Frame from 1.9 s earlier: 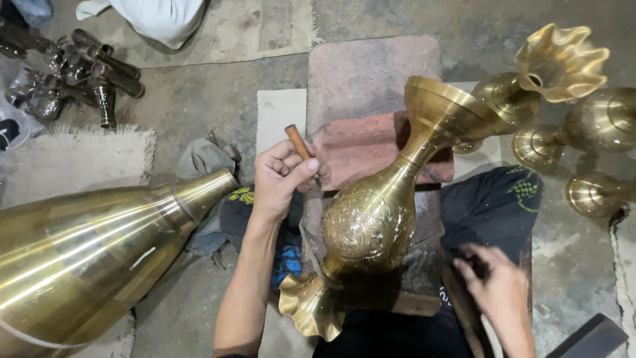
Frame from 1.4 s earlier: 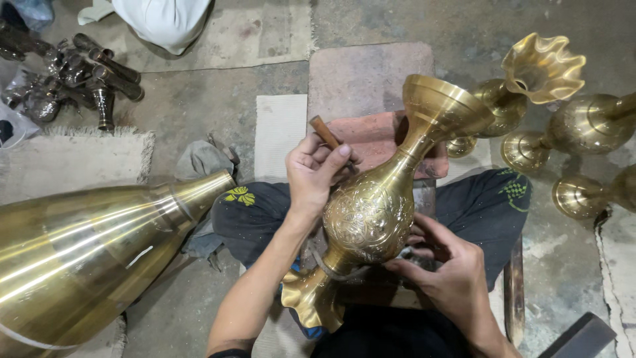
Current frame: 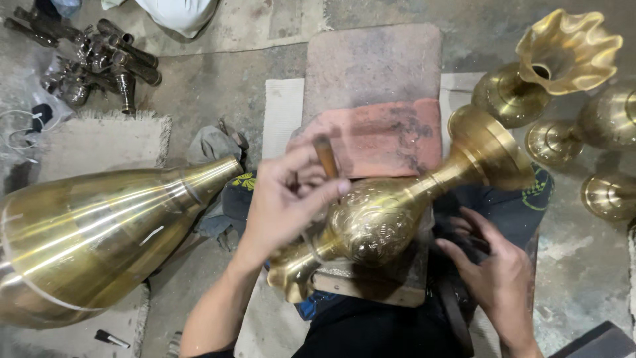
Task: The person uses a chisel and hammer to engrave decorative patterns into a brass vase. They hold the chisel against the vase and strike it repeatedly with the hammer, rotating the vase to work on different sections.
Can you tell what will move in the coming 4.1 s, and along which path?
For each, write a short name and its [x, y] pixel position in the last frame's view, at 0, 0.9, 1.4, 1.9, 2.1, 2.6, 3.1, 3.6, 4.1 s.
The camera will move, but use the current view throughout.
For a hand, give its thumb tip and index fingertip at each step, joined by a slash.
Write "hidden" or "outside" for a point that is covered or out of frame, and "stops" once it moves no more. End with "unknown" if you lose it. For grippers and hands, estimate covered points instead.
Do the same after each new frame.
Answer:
orange-handled chisel: [327, 162] [398, 196] [397, 194] [407, 198] [419, 203] [419, 208] [427, 213] [399, 178] [404, 186]
dark wooden hammer stick: [452, 308] [445, 260] [536, 211] [494, 202] [496, 215] [501, 220] [492, 233] [565, 265] [535, 212]
left hand: [343, 187]/[344, 170] [402, 215]/[401, 177] [402, 213]/[401, 180] [408, 219]/[410, 184] [417, 226]/[425, 189] [417, 229]/[421, 196] [416, 230]/[429, 205] [404, 209]/[411, 172] [403, 213]/[414, 165]
right hand: [438, 250]/[461, 212] [433, 264]/[440, 250] [506, 272]/[515, 255] [533, 249]/[535, 242] [533, 254]/[534, 251] [534, 264]/[534, 251] [538, 296]/[537, 257] [510, 284]/[522, 279] [523, 248]/[526, 245]

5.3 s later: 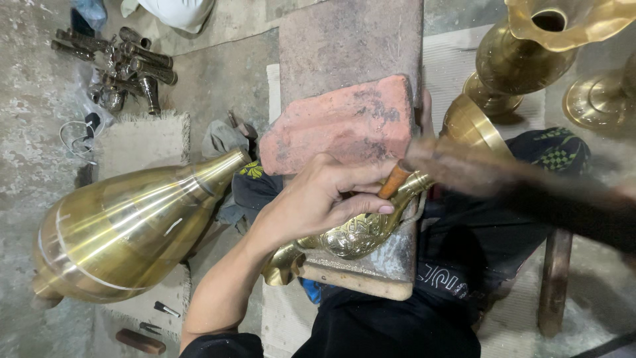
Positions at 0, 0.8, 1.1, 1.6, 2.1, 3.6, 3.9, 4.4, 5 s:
orange-handled chisel: [394, 183] [394, 180] [392, 180] [393, 180] [390, 180] [385, 178] [386, 176] [383, 178] [380, 177]
dark wooden hammer stick: [527, 189] [553, 181] [595, 155] [604, 127] [609, 104] [613, 106] [601, 92] [614, 141] [528, 170]
left hand: [387, 208]/[405, 162] [389, 207]/[403, 164] [387, 207]/[403, 160] [387, 207]/[401, 162] [385, 207]/[396, 164] [382, 206]/[390, 164] [381, 204]/[392, 166] [382, 205]/[390, 164] [378, 204]/[386, 164]
right hand: [574, 221]/[576, 227] [580, 226]/[584, 228] [581, 226]/[585, 227] [582, 226]/[588, 225] [580, 224]/[586, 221] [577, 225]/[588, 219] [579, 224]/[590, 216] [571, 223]/[585, 213] [574, 229]/[590, 218]

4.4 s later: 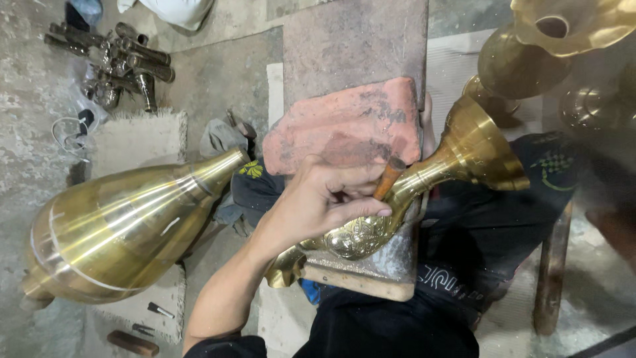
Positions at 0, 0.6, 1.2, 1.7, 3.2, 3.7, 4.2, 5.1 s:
orange-handled chisel: [387, 182] [384, 181] [383, 180] [382, 182] [422, 204] [429, 232] [434, 235] [429, 236]
dark wooden hammer stick: [608, 149] [524, 176] [584, 108] [586, 116] [609, 263] [570, 306] [522, 279] [523, 285]
left hand: [385, 209]/[393, 168] [381, 208]/[390, 168] [382, 208]/[389, 166] [380, 207]/[387, 169] [407, 223]/[445, 195] [398, 248]/[439, 242] [402, 245]/[438, 239] [407, 244]/[444, 235]
right hand: [566, 228]/[579, 218] [569, 234]/[584, 224] [567, 241]/[585, 228] [563, 240]/[582, 225] [550, 299]/[570, 263] [490, 300]/[514, 295] [526, 297]/[550, 290] [522, 313]/[544, 303]

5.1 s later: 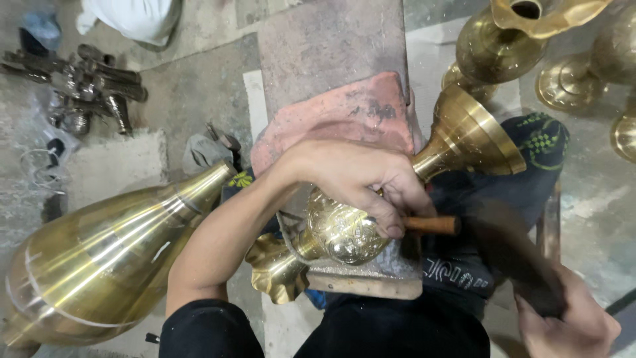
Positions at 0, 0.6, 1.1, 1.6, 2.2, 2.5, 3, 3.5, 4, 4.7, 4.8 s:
orange-handled chisel: [423, 224] [422, 211] [419, 225] [418, 227] [419, 223] [422, 222] [419, 219] [419, 215] [418, 213] [417, 207] [416, 205]
dark wooden hammer stick: [517, 259] [534, 224] [522, 251] [526, 265] [487, 258] [531, 262] [559, 256] [496, 250] [501, 243] [519, 229] [565, 217]
left hand: [402, 234]/[438, 221] [404, 236]/[438, 207] [396, 245]/[439, 224] [399, 247]/[445, 224] [397, 246]/[441, 221] [396, 243]/[438, 219] [400, 241]/[442, 210] [398, 237]/[436, 211] [402, 236]/[436, 208] [402, 233]/[433, 201] [398, 232]/[428, 195]
right hand: [519, 286]/[538, 273] [508, 258]/[544, 249] [491, 277]/[509, 275] [482, 289]/[503, 280] [497, 286]/[510, 270] [504, 293]/[524, 278] [513, 288]/[553, 276] [507, 291]/[513, 259] [516, 277]/[526, 265] [523, 274]/[534, 241] [527, 273]/[539, 240]

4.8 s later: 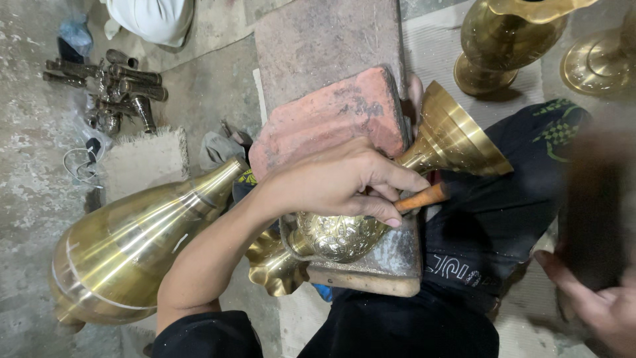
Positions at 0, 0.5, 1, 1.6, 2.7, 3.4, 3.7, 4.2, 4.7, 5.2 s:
orange-handled chisel: [416, 200] [415, 198] [412, 192] [407, 190] [399, 184] [394, 184] [391, 184] [387, 184] stops
dark wooden hammer stick: [596, 209] [531, 219] [537, 207] hidden hidden hidden hidden hidden hidden hidden
left hand: [397, 227]/[430, 189] [400, 225]/[435, 187] [399, 220]/[432, 181] [397, 218]/[425, 179] [391, 215]/[414, 172] [386, 214]/[404, 174] [385, 215]/[398, 174] [380, 214]/[392, 175] stops
right hand: [551, 268]/[565, 234] [564, 266]/[574, 228] [564, 259]/[570, 235] unknown

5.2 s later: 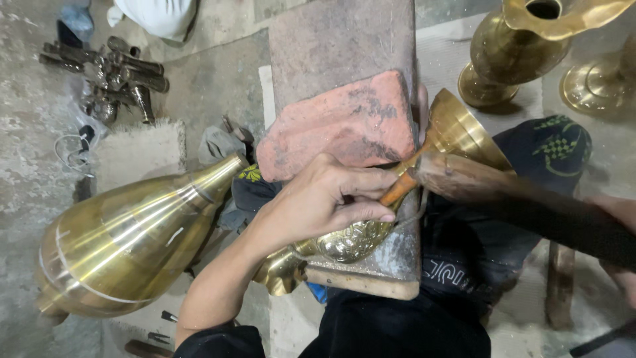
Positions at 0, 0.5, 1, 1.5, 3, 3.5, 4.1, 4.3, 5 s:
engraved brass vase: [364, 226] [364, 226] [364, 226] [364, 226] [364, 226] [364, 226] [364, 226] [364, 226] [357, 209]
orange-handled chisel: [399, 188] [397, 192] [394, 190] [387, 188] [406, 205] [337, 142] [251, 179] [250, 191] [268, 187]
dark wooden hammer stick: hidden hidden hidden hidden [552, 252] [616, 260] [555, 212] [501, 236] [477, 253]
left hand: [392, 218]/[403, 182] [390, 221]/[405, 183] [388, 216]/[402, 180] [383, 219]/[392, 179] [394, 232]/[425, 191] [352, 170]/[360, 141] [269, 195]/[261, 178] [267, 199]/[259, 183] [278, 192]/[271, 180]

